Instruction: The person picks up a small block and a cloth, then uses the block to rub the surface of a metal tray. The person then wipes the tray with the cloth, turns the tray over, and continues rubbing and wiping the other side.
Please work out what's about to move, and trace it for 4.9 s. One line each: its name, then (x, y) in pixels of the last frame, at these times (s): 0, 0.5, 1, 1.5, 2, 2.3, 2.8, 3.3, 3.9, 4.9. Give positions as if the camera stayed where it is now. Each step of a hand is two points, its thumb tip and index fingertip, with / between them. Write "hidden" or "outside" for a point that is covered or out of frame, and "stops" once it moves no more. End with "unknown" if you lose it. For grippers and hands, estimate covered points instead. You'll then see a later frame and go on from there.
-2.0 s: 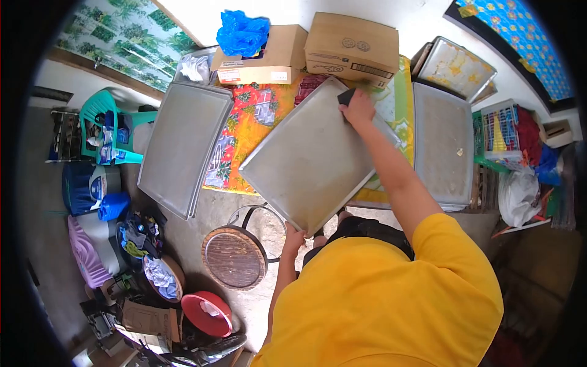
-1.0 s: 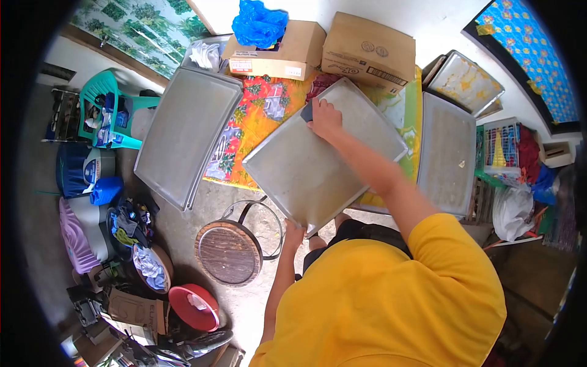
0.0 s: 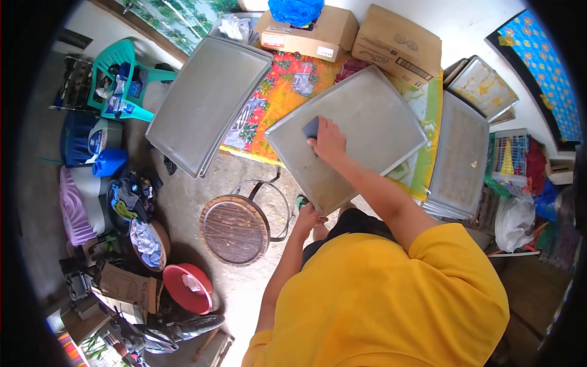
small flat black scraper block: (312, 128) (290, 122) (287, 123) (266, 149) (369, 125) (385, 123) (339, 148) (360, 155) (419, 134) hidden
left hand: (322, 212)/(319, 202) (319, 212)/(319, 204) (319, 213)/(320, 205) (319, 213)/(321, 206) (320, 213)/(320, 206) (315, 213)/(315, 205) (313, 211)/(313, 204) (313, 212)/(312, 204) (313, 212)/(312, 206) (313, 221)/(315, 206)
right hand: (304, 148)/(314, 127) (293, 135)/(296, 113) (283, 139)/(290, 120) (270, 151)/(272, 131) (365, 137)/(379, 119) (383, 135)/(394, 122) (344, 156)/(355, 139) (356, 165)/(371, 149) (408, 141)/(426, 133) (304, 188)/(300, 177)

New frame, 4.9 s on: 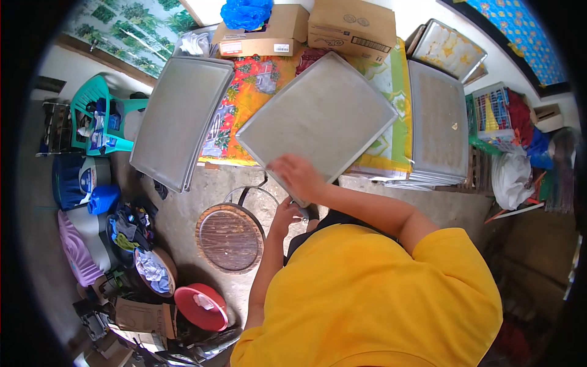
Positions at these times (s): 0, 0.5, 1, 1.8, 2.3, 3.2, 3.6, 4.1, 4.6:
large rectangular metal tray: (317, 127) (318, 124) (320, 126) (323, 131) (330, 130) (333, 129) (335, 129) (332, 132) (337, 132)
small flat black scraper block: hidden hidden (278, 101) (270, 85) stops
dark red patterned cloth: (309, 61) (309, 61) (309, 61) (313, 47) (364, 88) (264, 156) (287, 127) (360, 79) (398, 120)
left hand: (299, 212)/(299, 197) (304, 209)/(304, 199) (304, 197)/(283, 184) (307, 198)/(287, 183) (297, 186)/(275, 169) (298, 187)/(285, 173) (291, 173)/(284, 168) (291, 167)/(289, 168) (289, 166)/(287, 171)
right hand: (278, 178)/(272, 168) (275, 195)/(266, 194) (282, 98)/(286, 93) (331, 34)/(331, 32) (356, 85)/(374, 75) (261, 170)/(253, 154) (277, 137)/(266, 127) (357, 79)/(350, 70) (398, 123)/(394, 109)

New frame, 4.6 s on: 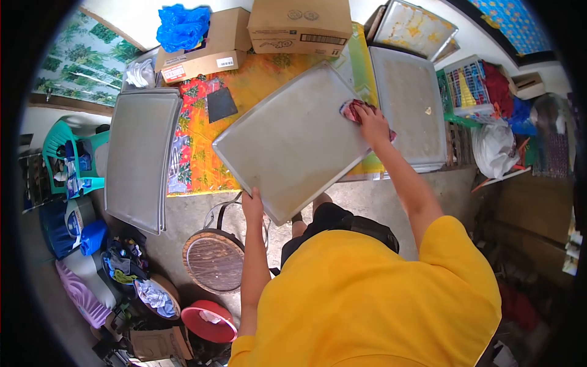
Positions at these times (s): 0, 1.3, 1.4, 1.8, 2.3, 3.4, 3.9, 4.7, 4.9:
dark red patterned cloth: (364, 117) (304, 157) (326, 150) (323, 143) (377, 149) (320, 83) (230, 148) (292, 216) (284, 216)
left hand: (255, 188)/(254, 192) (306, 201)/(301, 178) (321, 216)/(315, 188) (263, 204)/(266, 200) (265, 206)/(252, 194) (262, 205)/(248, 191) (261, 205)/(250, 191) (230, 209)/(251, 201) (228, 208)/(244, 201)
right hand: (363, 122)/(358, 107) (296, 164)/(304, 148) (321, 141)/(332, 124) (324, 149)/(327, 135) (368, 152)/(373, 138) (305, 86)/(311, 74) (220, 162)/(217, 148) (281, 233)/(276, 223) (277, 209)/(275, 201)

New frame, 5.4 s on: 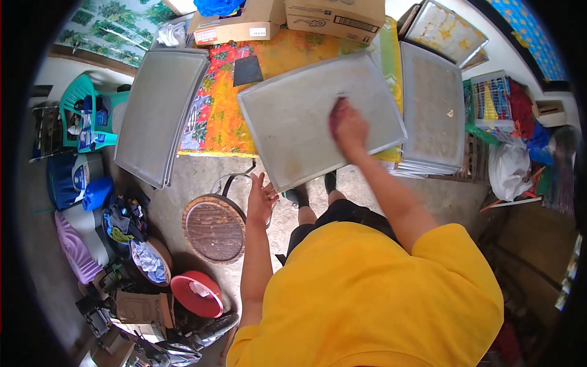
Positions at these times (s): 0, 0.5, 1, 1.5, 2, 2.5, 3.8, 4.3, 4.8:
dark red patterned cloth: (341, 120) (232, 169) (352, 85) (289, 86) (303, 179) (424, 122) (375, 64) (386, 139) (342, 131)
left hand: (252, 175)/(264, 174) (228, 187)/(242, 165) (274, 184)/(255, 172) (281, 191)/(279, 175) (265, 178)/(279, 179) (268, 181)/(267, 178) (271, 173)/(269, 174) (269, 171)/(271, 172) (256, 172)/(266, 171)
right hand: (342, 113)/(347, 105) (236, 176)/(236, 155) (343, 74)/(361, 63) (280, 89)/(279, 79) (295, 185)/(283, 183) (412, 119)/(408, 112) (365, 61)/(361, 54) (384, 139)/(383, 132) (278, 193)/(275, 186)

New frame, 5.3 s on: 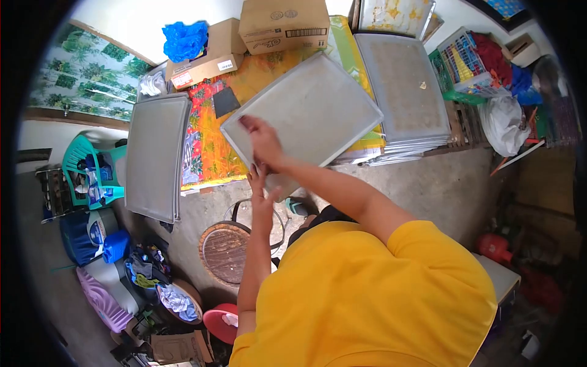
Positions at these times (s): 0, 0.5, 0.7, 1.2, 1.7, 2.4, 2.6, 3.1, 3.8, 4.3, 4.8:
large rectangular metal tray: (303, 122) (302, 122) (301, 120) (300, 123) (305, 117) (315, 100) (306, 78) (293, 59) (296, 62) (298, 68) (286, 71)
dark red patterned cloth: (255, 138) (292, 112) (280, 158) (322, 75) (374, 106) (424, 72) (411, 67) (274, 57) (320, 73) (260, 194) (292, 56)
left hand: (271, 183)/(257, 163) (287, 199)/(266, 173) (296, 206)/(277, 182) (284, 193)/(277, 179) (286, 190)/(280, 174) (284, 154)/(290, 135) (248, 123)/(253, 111) (240, 57)/(234, 69) (255, 64)/(247, 73) (254, 63)/(243, 74) (255, 59)/(242, 71)
right hand: (248, 138)/(238, 125) (288, 119)/(278, 101) (268, 171)/(255, 162) (303, 80)/(303, 68) (364, 109)/(358, 96) (429, 59)/(443, 52) (411, 56)/(425, 46) (251, 76)/(248, 55) (326, 65)/(333, 64) (247, 180)/(243, 176) (285, 63)/(297, 45)

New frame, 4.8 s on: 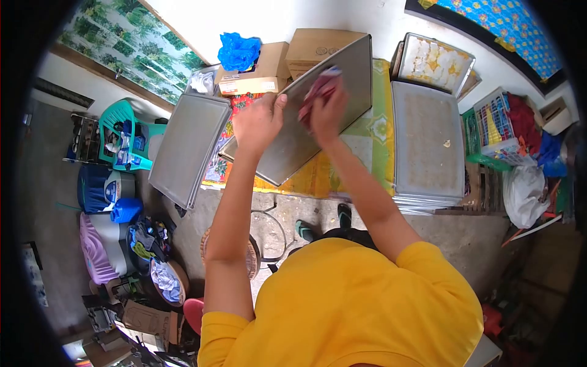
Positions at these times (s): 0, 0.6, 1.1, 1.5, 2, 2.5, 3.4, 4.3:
large rectangular metal tray: (307, 112) (302, 114) (305, 116) (306, 119) (313, 115) (314, 113) (312, 109) (318, 103)
dark red patterned cloth: (319, 97) (228, 158) (255, 164) (276, 169) (300, 132) (366, 66) (295, 173) (335, 136)
left hand: (282, 97)/(272, 103) (276, 97)/(272, 100) (278, 98)/(273, 101) (282, 99)/(276, 100) (278, 94)/(275, 101) (287, 107)/(279, 109) (272, 92)/(264, 96) (271, 90)/(263, 92)
right hand: (313, 102)/(326, 88) (237, 172)/(227, 157) (257, 188)/(245, 179) (267, 186)/(253, 180) (264, 142)/(258, 139) (367, 65)/(367, 52) (306, 158)/(304, 163) (335, 121)/(331, 124)

